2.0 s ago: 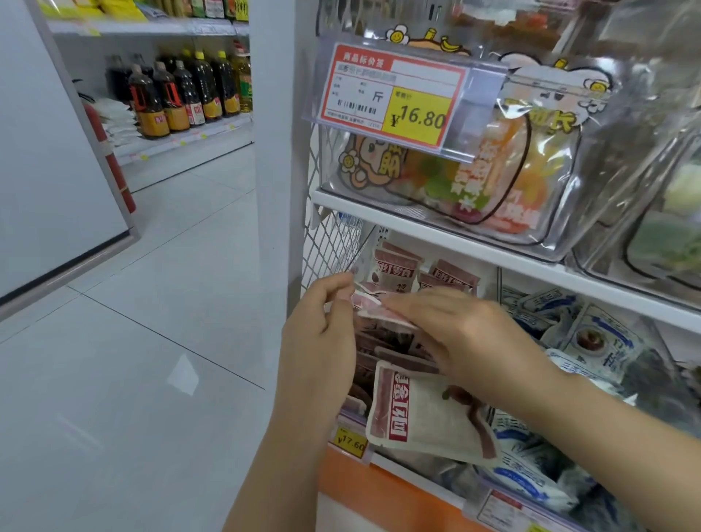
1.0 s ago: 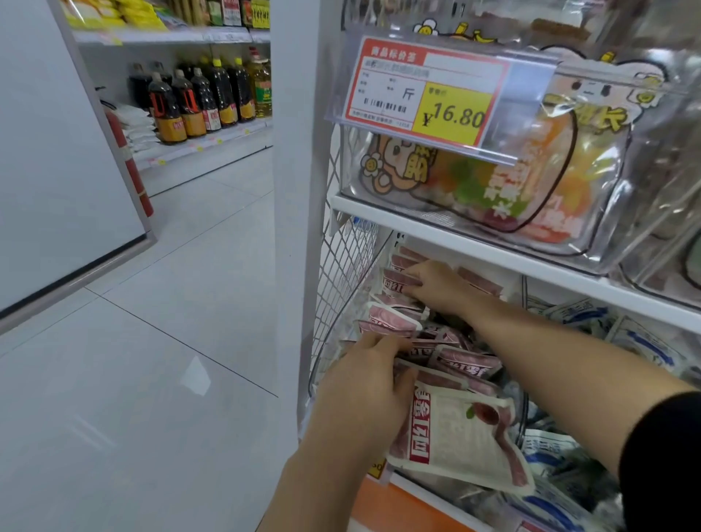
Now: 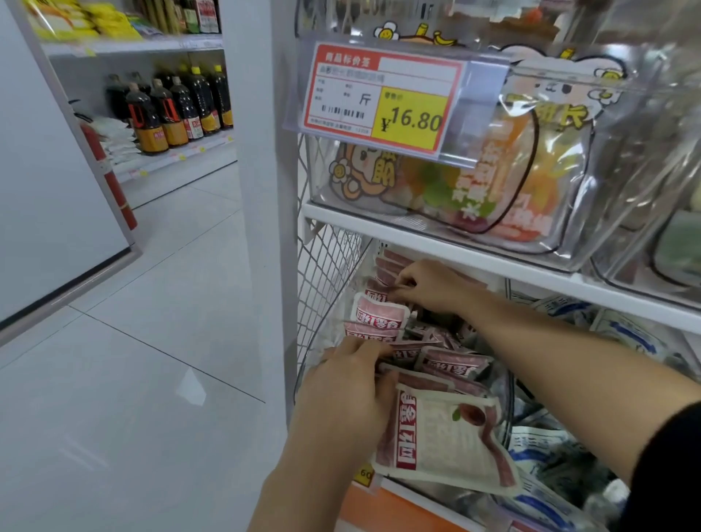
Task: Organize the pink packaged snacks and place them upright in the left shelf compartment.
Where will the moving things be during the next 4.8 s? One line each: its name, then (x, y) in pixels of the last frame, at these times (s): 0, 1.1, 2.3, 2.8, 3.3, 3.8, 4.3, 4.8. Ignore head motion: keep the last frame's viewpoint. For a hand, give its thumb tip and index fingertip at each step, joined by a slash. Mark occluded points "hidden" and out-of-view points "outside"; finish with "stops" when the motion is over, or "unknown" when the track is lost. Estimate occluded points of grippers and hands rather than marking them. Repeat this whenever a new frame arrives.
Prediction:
pink and cream snack packet: hidden hidden hidden hidden hidden hidden (447, 352) (452, 333)
left hand: (397, 355)/(398, 332) (415, 364)/(421, 336) (414, 349)/(426, 329) unknown
right hand: (385, 296)/(395, 299) (478, 309)/(473, 314) (463, 291)/(463, 300) unknown

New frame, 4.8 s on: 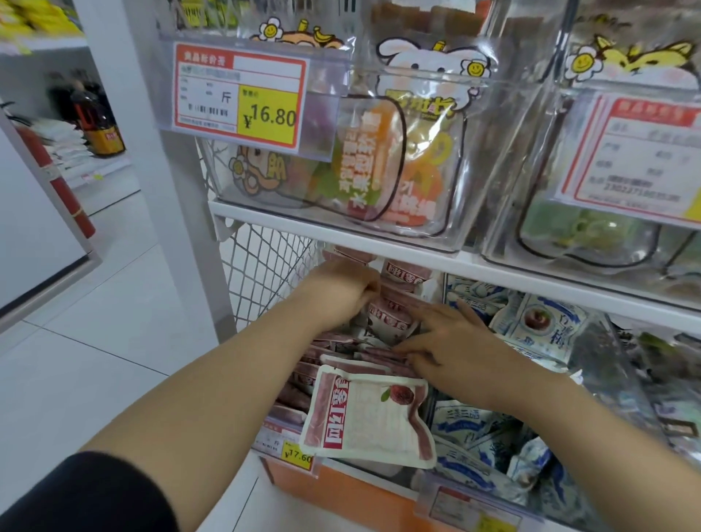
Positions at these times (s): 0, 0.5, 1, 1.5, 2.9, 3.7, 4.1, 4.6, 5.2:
pink and cream snack packet: (389, 318) (392, 312) (359, 297) (314, 294) (292, 298) (297, 298) (299, 298) (302, 296) (307, 296)
left hand: (375, 291)/(372, 296) (381, 278)/(378, 284) (319, 277)/(325, 288) (273, 313)/(282, 320) (259, 309)/(269, 318) (265, 309)/(273, 317) (269, 311)/(276, 318) (271, 306)/(279, 314) (276, 306)/(285, 314)
right hand: (405, 343)/(380, 336) (412, 316)/(402, 310) (405, 290)/(391, 294) (376, 314)/(357, 324) (376, 366)/(372, 349) (347, 375)/(355, 338) (353, 366)/(374, 353) (353, 362)/(375, 345) (386, 318)/(361, 321)

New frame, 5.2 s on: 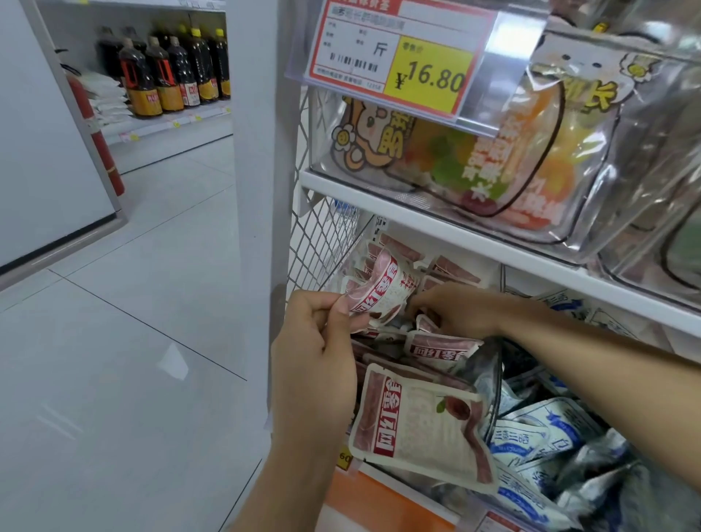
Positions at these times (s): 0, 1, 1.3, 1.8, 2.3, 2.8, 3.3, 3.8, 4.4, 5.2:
pink and cream snack packet: (381, 289) (387, 295) (429, 310) (433, 317) (420, 331) (427, 327) (425, 338) (422, 344) (414, 346) (414, 346)
left hand: (343, 294)/(353, 304) (356, 300)/(364, 309) (413, 301)/(423, 308) (410, 335)/(396, 322) (418, 300)/(418, 308) (456, 307)/(452, 320) (424, 330)/(426, 315) (398, 338)/(425, 334) (416, 375)/(431, 358) (387, 377)/(406, 340)
right hand: (431, 322)/(403, 321) (433, 300)/(425, 293) (447, 320)/(446, 286) (466, 308)/(465, 312) (475, 330)/(476, 341) (468, 337)/(478, 356) (466, 308)/(464, 312) (469, 344)/(458, 353) (458, 323)/(467, 350) (437, 407)/(431, 376)

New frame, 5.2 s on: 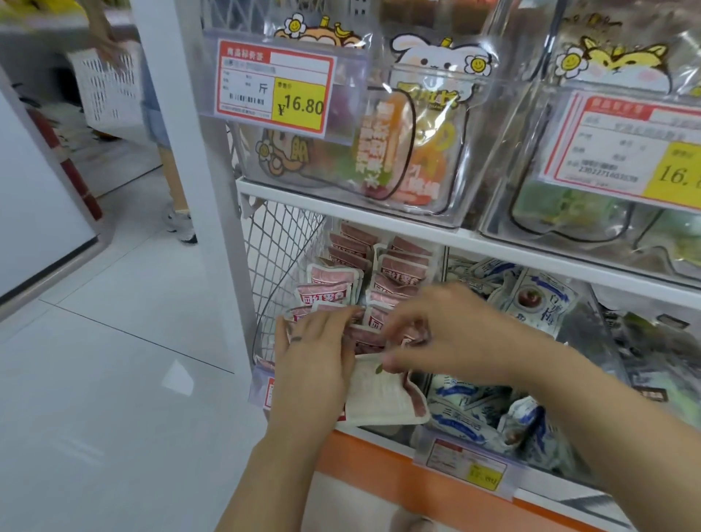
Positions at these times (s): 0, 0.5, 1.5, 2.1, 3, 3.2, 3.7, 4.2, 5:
pink and cream snack pouch with fruit picture: (380, 393) (377, 375) (343, 310) (318, 325) (318, 316) stops
pink and cream snack packet: (381, 317) (381, 317) (381, 317) (381, 317) (381, 317) (381, 317) (382, 320) (390, 334) (397, 344)
left hand: (346, 345)/(359, 312) (343, 322)/(358, 314) (317, 318)/(335, 292) (293, 333)/(297, 281) (284, 340)/(302, 309) (318, 319)/(331, 290) (345, 343)/(365, 337) (363, 338)/(366, 295) (378, 339)/(368, 303)
right hand: (374, 357)/(374, 336) (399, 386)/(374, 372) (346, 319)/(335, 295) (318, 335)/(311, 315) (364, 307)/(359, 306) (375, 322)/(371, 318) (387, 314)/(396, 319) (399, 317)/(393, 328) (401, 318)/(395, 316)

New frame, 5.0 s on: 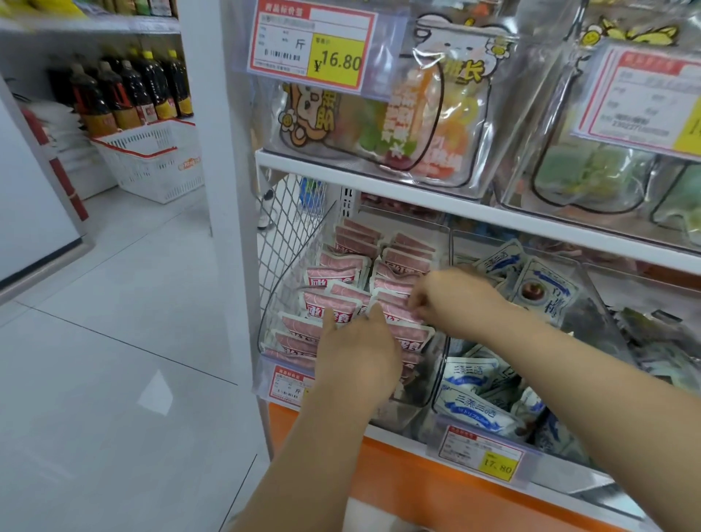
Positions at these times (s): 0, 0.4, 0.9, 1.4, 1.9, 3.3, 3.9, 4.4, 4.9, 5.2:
left hand: (387, 326)/(375, 292) (396, 297)/(379, 275) (395, 302)/(373, 294) (400, 272)/(398, 261) (405, 289)/(419, 277) (412, 262)/(389, 235) (405, 278)/(407, 240) (360, 269)/(371, 247) (340, 314)/(347, 283) (336, 329)/(340, 298)
right hand: (409, 307)/(403, 306) (438, 306)/(427, 298) (435, 308)/(430, 291) (423, 279)/(417, 275) (414, 281)/(411, 269) (435, 252)/(425, 235) (427, 259)/(410, 262) (390, 282)/(374, 276) (361, 294)/(375, 301) (322, 282)/(332, 287)

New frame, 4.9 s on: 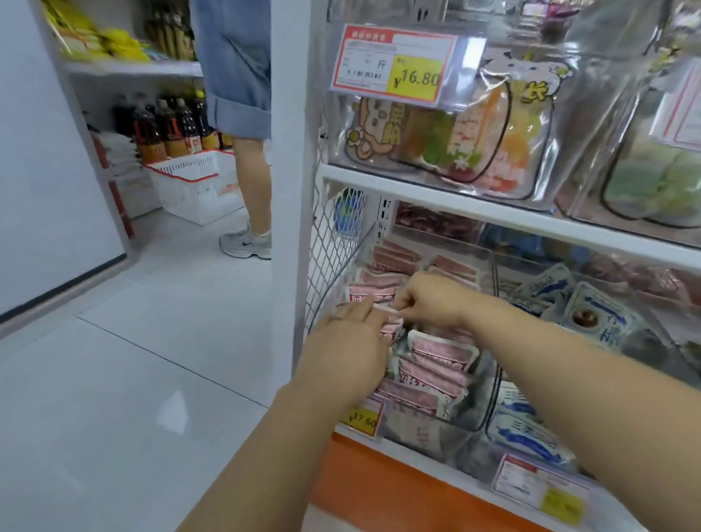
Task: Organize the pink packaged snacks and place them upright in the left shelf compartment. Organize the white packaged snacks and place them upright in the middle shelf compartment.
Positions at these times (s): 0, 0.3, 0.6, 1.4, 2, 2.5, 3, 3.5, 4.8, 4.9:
left hand: (385, 329)/(390, 299) (384, 343)/(383, 314) (385, 345)/(384, 309) (386, 340)/(380, 315) (395, 355)/(384, 330) (388, 359)/(376, 309) (391, 348)/(384, 301) (395, 323)/(387, 286) (459, 393)/(469, 368) (475, 397)/(462, 347)
right hand: (403, 312)/(418, 320) (366, 297)/(375, 303) (364, 311)/(372, 323) (400, 292)/(405, 308) (374, 297)/(390, 310) (359, 310)/(377, 316) (398, 299)/(399, 302) (430, 330)/(423, 327) (481, 396)/(465, 388) (504, 401)/(493, 377)

